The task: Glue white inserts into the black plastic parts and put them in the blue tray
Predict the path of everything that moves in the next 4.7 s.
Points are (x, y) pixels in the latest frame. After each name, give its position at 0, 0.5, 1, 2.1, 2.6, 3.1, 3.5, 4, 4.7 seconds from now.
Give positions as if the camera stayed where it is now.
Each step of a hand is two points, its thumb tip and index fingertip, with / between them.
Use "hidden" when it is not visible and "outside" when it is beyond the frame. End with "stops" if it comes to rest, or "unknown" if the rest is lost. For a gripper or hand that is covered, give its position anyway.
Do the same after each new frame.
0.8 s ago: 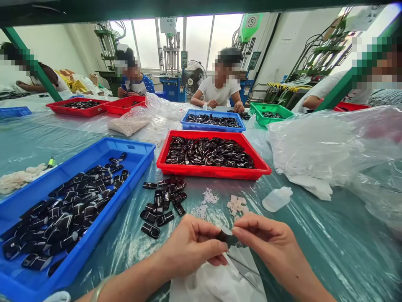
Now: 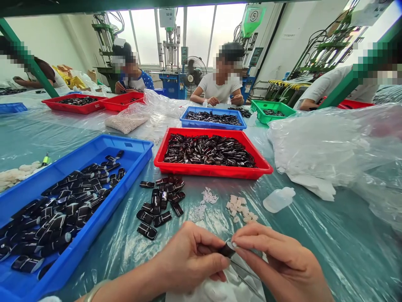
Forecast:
black plastic part: (227, 250) (226, 249) (225, 249) (223, 247) (210, 229) (95, 199) (86, 204) hidden hidden
black plastic part: (147, 231) (147, 231) (147, 231) (147, 231) (147, 231) (147, 231) (147, 231) (151, 223) (220, 244)
small white insert: (231, 245) (231, 244) (230, 244) (228, 242) (217, 223) hidden hidden hidden hidden
left hand: (234, 262)/(240, 271) (231, 260)/(237, 273) (228, 259)/(232, 277) (221, 259)/(221, 276) (208, 238)/(205, 252) (98, 203)/(106, 206) (89, 205)/(95, 201) (143, 235)/(154, 235) (230, 236)/(221, 231)

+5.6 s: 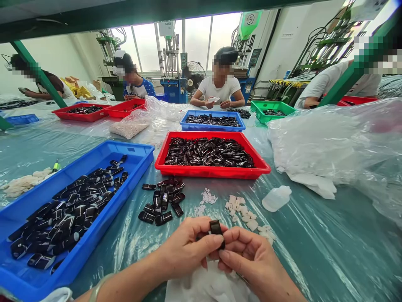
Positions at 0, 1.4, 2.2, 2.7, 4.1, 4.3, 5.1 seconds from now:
black plastic part: (216, 232) (224, 241) (227, 245) stops
translucent glue bottle: (276, 199) (248, 225) (247, 230) (246, 231) (250, 234) stops
left hand: (226, 237)/(231, 241) (230, 246)/(236, 258) (232, 248)/(235, 268) (231, 250)/(234, 268) stops
right hand: (217, 248)/(219, 248) (261, 220)/(240, 207) (267, 223)/(239, 215) (265, 222)/(239, 216) (269, 222)/(242, 219) (269, 221)/(242, 220) (268, 224)/(243, 222)

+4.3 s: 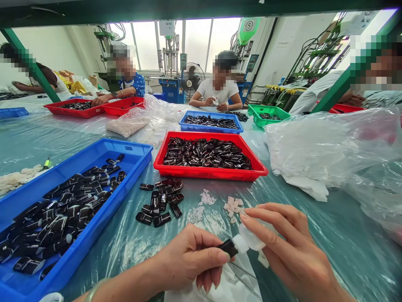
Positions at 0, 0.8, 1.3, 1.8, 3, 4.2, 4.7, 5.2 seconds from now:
black plastic part: (228, 248) (228, 249) (227, 253) (229, 255) (211, 227) (208, 226) (208, 231) (210, 236)
translucent glue bottle: (252, 236) (253, 237) (256, 236) (260, 237) (271, 196) stops
left hand: (231, 250)/(233, 267) (231, 252)/(233, 270) (236, 269)/(237, 270) (238, 272)/(231, 284) (224, 241)/(225, 238) (225, 238)/(219, 234) (226, 245)/(217, 240) (226, 254)/(226, 244)
right hand: (269, 223)/(244, 221) (269, 226)/(245, 224) (263, 227)/(244, 224) (263, 227)/(245, 224) (259, 199)/(263, 191) (235, 220)/(228, 221) unknown

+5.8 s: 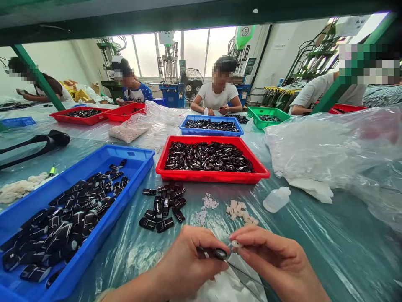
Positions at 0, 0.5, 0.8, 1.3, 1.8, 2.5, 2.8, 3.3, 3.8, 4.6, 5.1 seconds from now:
black plastic part: (216, 253) (224, 259) (222, 260) (220, 260) (219, 259) (218, 244) (217, 246) (217, 248) (224, 258) (228, 270) (228, 272)
small white insert: (235, 244) (230, 250) (227, 252) (225, 251) (223, 251) (220, 235) (218, 230) (217, 232) (225, 249) (234, 263) (235, 266)
left hand: (228, 269)/(236, 261) (233, 279)/(225, 283) (230, 276)/(225, 283) (227, 277)/(217, 282) (224, 276)/(214, 283) (229, 264)/(225, 269) (214, 219)/(225, 262) (210, 214)/(228, 259) (232, 276)/(229, 286) (236, 287)/(234, 294) (239, 290)/(231, 296)
right hand: (239, 250)/(236, 250) (237, 257)/(232, 254) (234, 260)/(226, 253) (233, 257)/(219, 252) (230, 256)/(214, 255) (232, 241)/(219, 227) (225, 236)/(208, 227) (207, 231)/(208, 236) (216, 220)/(216, 230) (238, 258)/(240, 263) (237, 264)/(237, 265)

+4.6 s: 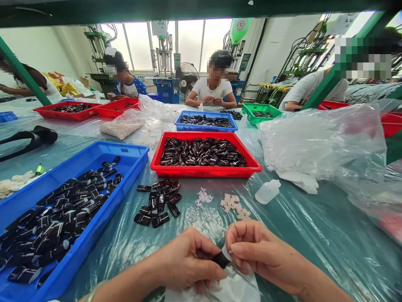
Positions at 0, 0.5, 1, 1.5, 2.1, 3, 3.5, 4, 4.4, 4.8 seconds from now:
black plastic part: (221, 259) (221, 261) (222, 264) (223, 271) (221, 277) (217, 259) (159, 212) (92, 202) hidden hidden
black plastic part: (144, 188) (144, 188) (144, 188) (144, 188) (144, 188) (144, 188) (144, 188) (144, 188) (151, 192) (158, 196)
small white insert: (227, 253) (228, 255) (228, 258) (230, 268) (229, 273) (225, 256) hidden hidden hidden hidden
left hand: (228, 274)/(226, 281) (231, 277)/(224, 283) (229, 278)/(227, 286) (230, 288)/(232, 291) (228, 296)/(230, 300) (225, 278)/(221, 280) (160, 217)/(155, 232) (97, 202)/(99, 195) (154, 201)/(151, 192) (153, 200)/(157, 201)
right hand: (230, 248)/(233, 252) (229, 253)/(230, 254) (229, 254)/(233, 259) (229, 262)/(226, 265) (230, 273)/(226, 272) (225, 241)/(219, 252) unknown

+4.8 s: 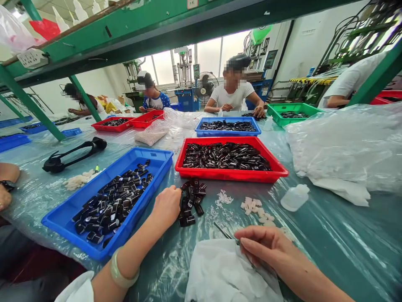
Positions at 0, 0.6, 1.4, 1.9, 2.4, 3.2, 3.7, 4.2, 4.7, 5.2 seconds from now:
black plastic part: (182, 194) (234, 233) (233, 235) (229, 231) (230, 232) (237, 240) (243, 252) (242, 253) (243, 255) (243, 257)
metal tweezers: (231, 239) hidden hidden (250, 256) (256, 242) (306, 224) (308, 237) (314, 249) (312, 243) (319, 260)
left hand: (178, 196)/(181, 198) (232, 232)/(237, 223) (239, 223)/(234, 229) (237, 218)/(231, 228) (238, 220)/(232, 230) (244, 245)/(247, 247) (247, 256)/(254, 262) (247, 258)/(251, 268) (246, 258)/(254, 269) (247, 263)/(249, 273)
right hand: (237, 236)/(234, 241) (239, 244)/(237, 255) (238, 249)/(238, 259) (251, 251)/(254, 267) (259, 240)/(253, 252) (276, 220)/(281, 230) (269, 235)/(275, 245) (263, 240)/(265, 254) (267, 244)/(268, 260) (263, 252)/(267, 264)

